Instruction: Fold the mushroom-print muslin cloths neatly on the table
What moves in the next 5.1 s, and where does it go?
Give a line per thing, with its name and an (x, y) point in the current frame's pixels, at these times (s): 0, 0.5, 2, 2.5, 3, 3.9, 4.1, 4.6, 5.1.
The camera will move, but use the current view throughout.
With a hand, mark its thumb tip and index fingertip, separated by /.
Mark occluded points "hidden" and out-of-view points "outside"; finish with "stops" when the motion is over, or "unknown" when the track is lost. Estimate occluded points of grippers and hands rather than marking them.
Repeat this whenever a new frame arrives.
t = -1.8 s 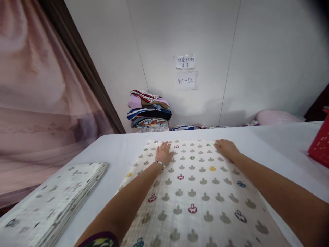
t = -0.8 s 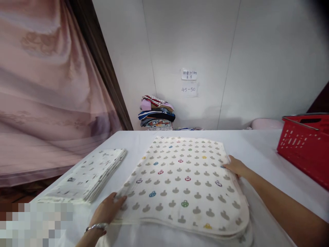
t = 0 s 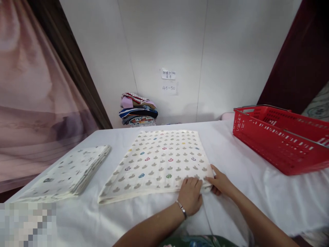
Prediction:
cream mushroom-print muslin cloth: (162, 158) (162, 159) (175, 168) (171, 81) (177, 144) (177, 152) (177, 151) (173, 150) (173, 150)
left hand: (202, 198)/(204, 183) (207, 183)/(208, 180) (136, 137)/(137, 138) (108, 58)/(107, 54) unknown
right hand: (206, 177)/(211, 165) (210, 170)/(215, 165) unknown

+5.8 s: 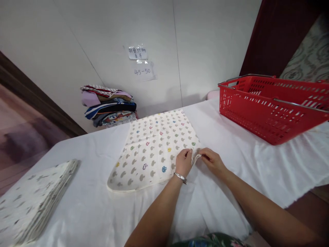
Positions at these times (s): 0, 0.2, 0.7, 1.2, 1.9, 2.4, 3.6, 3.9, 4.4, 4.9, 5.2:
left hand: (191, 150)/(194, 155) (194, 153)/(196, 156) (198, 155)/(198, 158) (200, 155)/(199, 157) (190, 164)/(194, 161) (186, 170)/(192, 161) (192, 165)/(193, 163) (193, 166)/(195, 166) (194, 167)/(196, 168) (192, 165)/(193, 165) (192, 163)/(192, 163)
right hand: (202, 157)/(199, 157) (205, 156)/(200, 155) (204, 156)/(198, 152) (204, 156)/(198, 153) (206, 157)/(200, 153) (210, 156)/(205, 153) (209, 156)/(205, 149) (209, 156)/(205, 150) (209, 158)/(207, 156) (208, 163)/(204, 153) (208, 162)/(205, 156)

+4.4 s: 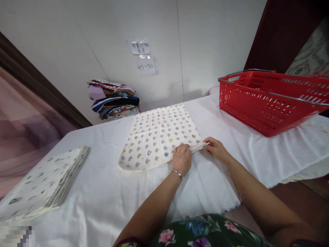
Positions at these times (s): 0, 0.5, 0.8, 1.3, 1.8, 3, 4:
left hand: (191, 153)/(192, 154) (189, 151)/(190, 151) (189, 150)/(189, 150) (188, 150)/(189, 150) (191, 152)/(193, 150) (193, 150)/(194, 150) (199, 146)/(201, 148)

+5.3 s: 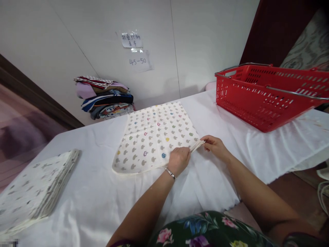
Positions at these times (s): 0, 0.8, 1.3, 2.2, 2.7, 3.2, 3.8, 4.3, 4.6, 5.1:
left hand: (189, 153)/(188, 155) (191, 157)/(190, 151) (190, 155)/(190, 151) (188, 155)/(187, 154) (170, 162)/(172, 160) (168, 160)/(171, 159) (166, 163)/(171, 163) (167, 162)/(170, 162) (168, 162)/(170, 164) (170, 163)/(170, 165)
right hand: (203, 144)/(201, 141) (203, 144)/(201, 140) (203, 144)/(201, 141) (191, 155)/(185, 152) (193, 155)/(186, 153) stops

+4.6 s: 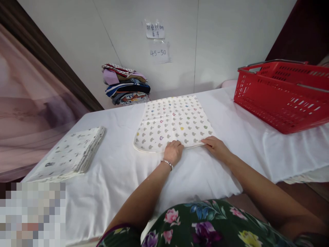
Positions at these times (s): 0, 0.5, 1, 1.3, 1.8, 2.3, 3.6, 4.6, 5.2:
left hand: (181, 147)/(183, 149) (183, 148)/(182, 150) (182, 148)/(182, 150) (183, 149)/(183, 149) (184, 148)/(184, 148) (186, 151)/(185, 149) (185, 149)/(187, 147) (186, 148)/(189, 150) (189, 149)/(192, 151)

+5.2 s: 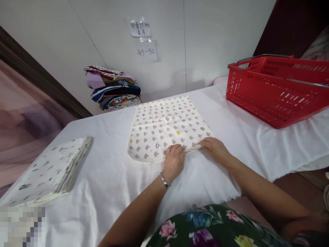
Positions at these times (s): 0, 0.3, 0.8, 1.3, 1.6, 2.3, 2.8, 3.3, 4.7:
left hand: (184, 154)/(187, 155) (183, 154)/(186, 155) (185, 154)/(186, 155) (184, 157)/(187, 156) (184, 156)/(186, 155) (162, 161)/(164, 158) (152, 156)/(155, 156) (158, 161)/(160, 162) (163, 165)/(163, 164)
right hand: (204, 145)/(198, 145) (203, 146)/(198, 146) (199, 149)/(196, 148) (200, 152)/(197, 152) (197, 153)/(194, 151) (189, 155)/(185, 155) stops

